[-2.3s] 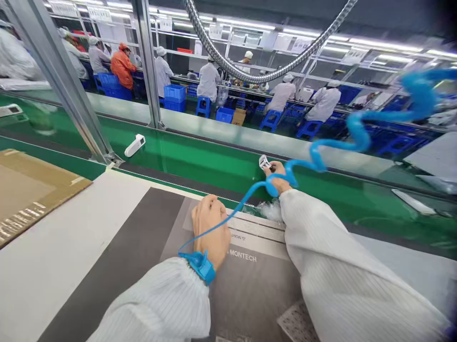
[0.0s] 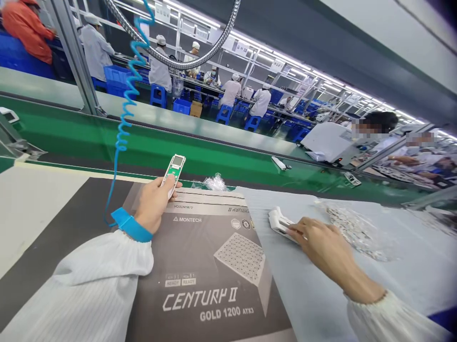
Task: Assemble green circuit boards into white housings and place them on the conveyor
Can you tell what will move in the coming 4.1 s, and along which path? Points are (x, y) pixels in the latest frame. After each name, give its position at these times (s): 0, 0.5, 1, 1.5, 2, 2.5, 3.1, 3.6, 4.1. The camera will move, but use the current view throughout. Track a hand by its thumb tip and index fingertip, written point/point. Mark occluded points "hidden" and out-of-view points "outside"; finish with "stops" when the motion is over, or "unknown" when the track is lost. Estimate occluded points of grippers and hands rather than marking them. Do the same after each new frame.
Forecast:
white housing with green circuit board: (172, 174) (172, 174) (174, 172) (179, 171) (200, 202) (213, 204) (201, 201) (141, 161) (112, 138)
white plastic housing cover: (284, 225) (288, 231) (288, 227) (198, 212) (201, 209) (214, 209) (202, 207) (142, 161) (113, 139)
left hand: (179, 173)/(180, 184) (179, 173)/(179, 184) (180, 172)/(180, 182) (174, 170)/(179, 175) (202, 210)/(204, 200) (218, 216)/(203, 210) (212, 210)/(212, 190) (156, 164)/(155, 160) (142, 153)/(137, 154)
right hand: (290, 228)/(290, 234) (291, 240)/(289, 237) (289, 222)/(283, 216) (208, 207)/(206, 191) (212, 212)/(215, 189) (232, 184)/(226, 191) (222, 185)/(213, 190) (222, 185)/(217, 187) (222, 185)/(216, 187)

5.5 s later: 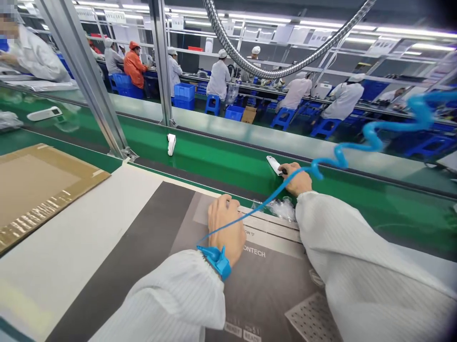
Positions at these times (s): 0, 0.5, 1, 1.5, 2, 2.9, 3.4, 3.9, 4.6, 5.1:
white housing with green circuit board: hidden (279, 219) (259, 210) (264, 209) (243, 203) (253, 204) (248, 202) (260, 208) (294, 226) (308, 230)
white plastic housing cover: outside outside outside outside outside outside outside (414, 328) (282, 229) (288, 230)
clear protective film: hidden hidden hidden (276, 208) (282, 206) (296, 215) hidden hidden hidden hidden
left hand: (238, 215)/(242, 208) (264, 217)/(263, 213) (250, 213)/(250, 215) (258, 215)/(256, 217) (239, 207)/(239, 210) (249, 199)/(243, 202) (246, 196)/(243, 201) (255, 200)/(256, 201) (264, 227)/(269, 216) (274, 231)/(272, 218)

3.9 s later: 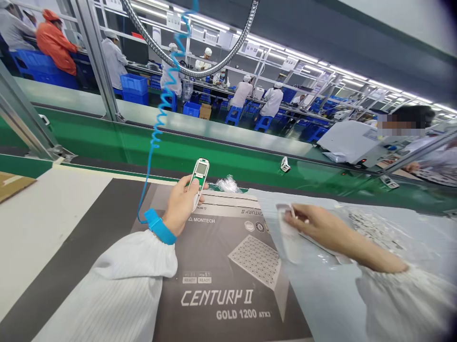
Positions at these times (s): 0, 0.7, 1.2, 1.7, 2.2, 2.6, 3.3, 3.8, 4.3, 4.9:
white housing with green circuit board: (198, 181) (226, 187) (237, 187) (238, 197) (231, 192) (229, 193) (232, 193) (235, 193) (221, 202) (231, 202)
white plastic housing cover: (288, 233) (224, 194) (232, 193) (236, 202) (229, 198) (227, 197) (230, 195) (233, 194) (221, 204) (229, 203)
left hand: (199, 178)/(201, 180) (209, 198)/(212, 190) (215, 199)/(214, 191) (227, 209)/(223, 199) (224, 205)/(214, 188) (228, 201)/(223, 187) (217, 186)/(214, 208) (217, 186)/(219, 206) (223, 190)/(220, 208) (217, 186)/(220, 201)
right hand: (280, 215)/(290, 224) (224, 195)/(221, 192) (225, 195)/(219, 193) (246, 182)/(229, 189) (235, 183)/(221, 188) (232, 185)/(218, 190) (232, 188)/(225, 181) (232, 191)/(229, 183) (227, 194)/(222, 187) (229, 191)/(224, 181)

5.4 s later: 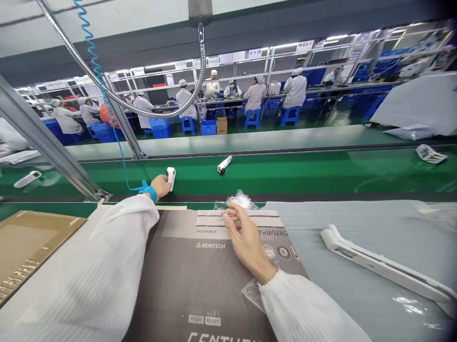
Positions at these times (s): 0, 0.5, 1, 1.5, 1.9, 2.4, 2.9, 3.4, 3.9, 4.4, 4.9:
white housing with green circuit board: (171, 178) (98, 188) stops
white housing with green circuit board: (224, 164) (224, 164) (220, 170) (224, 257) (195, 225) (186, 215) (184, 217) (184, 219) (178, 220) (176, 209) (216, 226)
white plastic housing cover: (171, 179) (98, 188) stops
white plastic housing cover: (389, 272) (389, 272) (389, 272) (389, 272) (389, 272) (389, 272) (351, 252) (366, 270) (298, 241) (228, 234) (223, 230)
left hand: (172, 186)/(169, 181) (194, 179)/(193, 175) (210, 176)/(206, 173) (220, 215)/(215, 208) (218, 231)/(222, 222) (197, 216)/(197, 211) (200, 215)/(200, 211) (200, 216)/(200, 211) (203, 214)/(203, 211) (196, 205)/(200, 202) (218, 231)/(219, 218)
right hand: (227, 215)/(227, 205) (233, 216)/(233, 203) (236, 212)/(235, 203) (219, 217)/(215, 221) (224, 218)/(224, 214) (237, 199)/(238, 204) (362, 252)/(360, 255) (371, 264)/(369, 265) (294, 232)/(286, 235) (237, 245)/(234, 216) (226, 234)/(228, 221)

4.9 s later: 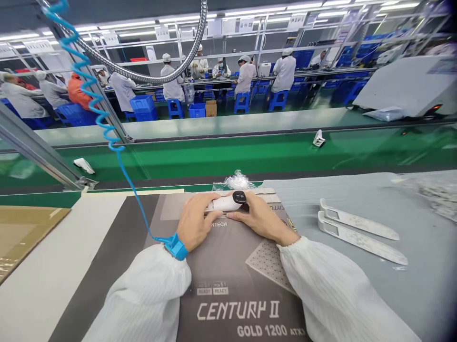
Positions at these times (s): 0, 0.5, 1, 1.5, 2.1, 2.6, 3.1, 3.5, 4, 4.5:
white housing with green circuit board: (228, 201) (220, 194) (225, 194) (221, 197) (167, 161) (58, 164) stops
white plastic housing cover: (227, 208) (222, 199) (226, 200) (223, 202) (167, 161) (58, 164) stops
left hand: (219, 211)/(220, 198) (223, 207)/(223, 197) (229, 209)/(219, 199) (229, 211)/(226, 194) (167, 168)/(166, 162) (178, 185)/(175, 180) (202, 204)/(205, 204) (194, 200)/(197, 201) stops
right hand: (227, 213)/(228, 200) (237, 189)/(228, 189) (246, 180)/(230, 188) (242, 183)/(232, 190) (237, 185)/(230, 186) (233, 188)/(229, 186) (225, 205)/(228, 188) stops

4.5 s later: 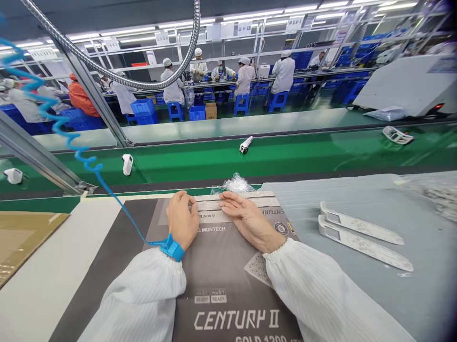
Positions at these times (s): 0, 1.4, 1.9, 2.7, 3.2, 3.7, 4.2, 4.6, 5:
white housing with green circuit board: (246, 144) hidden (194, 215) (206, 215) (202, 210) (183, 192) (185, 197) (192, 193) (196, 190)
white plastic housing cover: (361, 225) (361, 225) (361, 225) (361, 225) (361, 225) (355, 223) (350, 221) (251, 196) (217, 204)
left hand: (193, 205)/(196, 205) (193, 204)/(198, 202) (195, 204)/(195, 196) (213, 209)/(214, 212) (207, 205)/(208, 216) (190, 190)/(195, 201) (203, 194)/(200, 197) (212, 197)/(206, 192) (207, 194)/(209, 193)

